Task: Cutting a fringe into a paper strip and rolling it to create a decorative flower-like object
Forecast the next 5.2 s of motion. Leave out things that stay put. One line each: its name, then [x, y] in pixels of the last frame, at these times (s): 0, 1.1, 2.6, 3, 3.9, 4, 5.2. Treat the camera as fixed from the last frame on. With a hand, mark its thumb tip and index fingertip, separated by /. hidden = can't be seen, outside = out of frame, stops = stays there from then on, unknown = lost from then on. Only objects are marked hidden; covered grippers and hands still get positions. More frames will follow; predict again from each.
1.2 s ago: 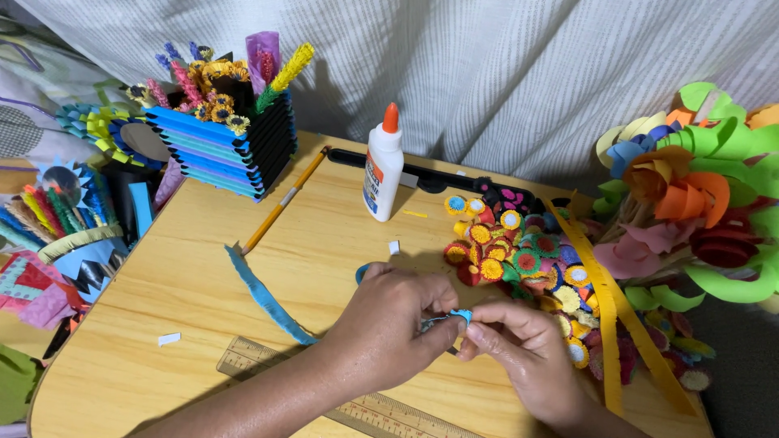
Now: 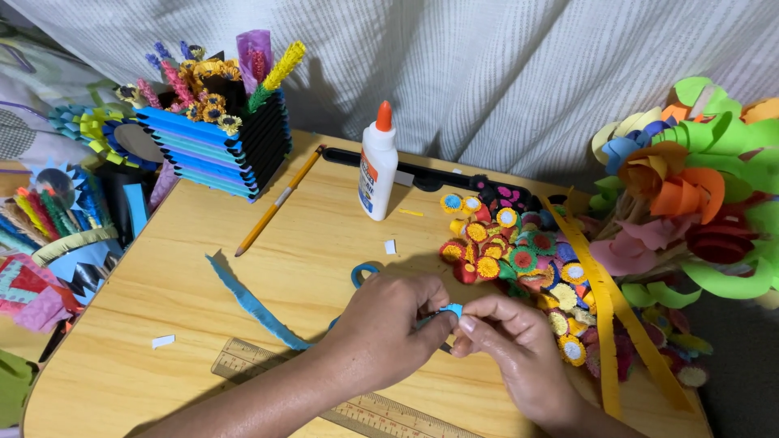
blue fringed paper strip: [290, 337] [290, 337] [292, 339] [292, 338] [269, 319] [268, 321] [287, 332]
left hand: [447, 316]/[433, 322] [445, 316]/[438, 323] [449, 318]/[439, 327] [448, 319]/[441, 328] [441, 291]/[434, 290] [438, 289]/[435, 290] [457, 302]/[449, 311]
right hand: [466, 322]/[459, 321] [464, 320]/[459, 321] [464, 320]/[460, 320] [464, 321]/[461, 319] [457, 281]/[455, 276] [457, 282]/[455, 278] [466, 309]/[462, 305]

